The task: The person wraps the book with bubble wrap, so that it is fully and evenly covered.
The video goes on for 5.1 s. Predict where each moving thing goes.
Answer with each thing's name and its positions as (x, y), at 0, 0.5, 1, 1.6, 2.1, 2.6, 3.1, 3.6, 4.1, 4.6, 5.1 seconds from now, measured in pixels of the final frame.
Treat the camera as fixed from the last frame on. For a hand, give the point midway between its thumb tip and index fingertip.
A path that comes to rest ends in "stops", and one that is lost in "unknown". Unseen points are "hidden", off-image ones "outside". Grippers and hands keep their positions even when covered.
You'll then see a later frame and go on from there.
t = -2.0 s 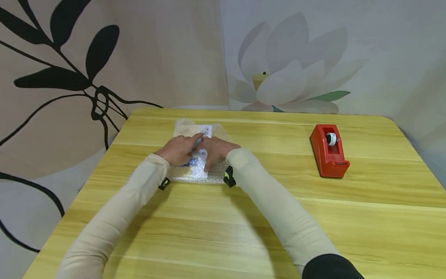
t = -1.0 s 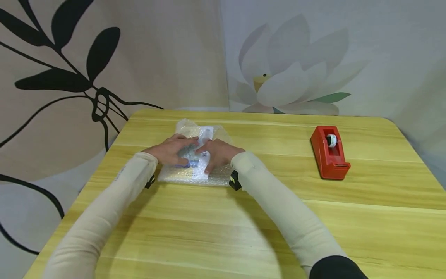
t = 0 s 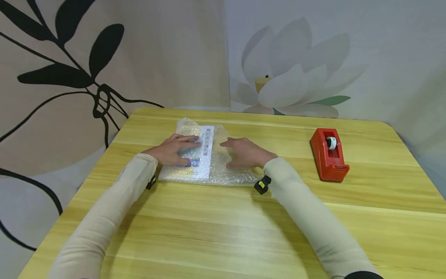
clear bubble wrap sheet: (206, 157) (208, 157) (208, 157) (205, 156) (202, 154) (193, 152) stops
right hand: (219, 156) (234, 159) (241, 164) (237, 167) (207, 162) (197, 161) (187, 170) (183, 172) (184, 172) (185, 174) (194, 173)

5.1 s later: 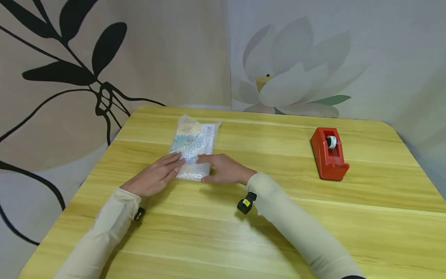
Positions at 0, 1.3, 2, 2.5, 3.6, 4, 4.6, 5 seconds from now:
strip of clear tape: hidden hidden (339, 143) (344, 122) (341, 170) (341, 170) (339, 171) (335, 180)
right hand: (195, 171) (334, 161) (336, 141) (344, 110) (338, 174) (337, 170) (336, 171) (331, 179)

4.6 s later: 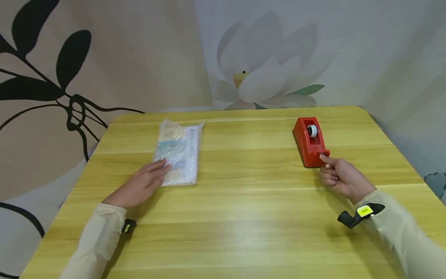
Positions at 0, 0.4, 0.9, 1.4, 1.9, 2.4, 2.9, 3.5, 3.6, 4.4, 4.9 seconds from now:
strip of clear tape: (321, 159) (318, 168) (280, 164) (247, 156) (222, 149) (198, 143) (188, 144) (180, 142) stops
left hand: (164, 172) (164, 173) (164, 172) (165, 169) (166, 163) (166, 164) (168, 159) (168, 160) (168, 160) (170, 156) (171, 157)
right hand: (319, 159) (314, 168) (276, 165) (243, 160) (216, 156) (193, 149) (183, 146) (176, 146) (174, 146) (175, 147) (180, 146)

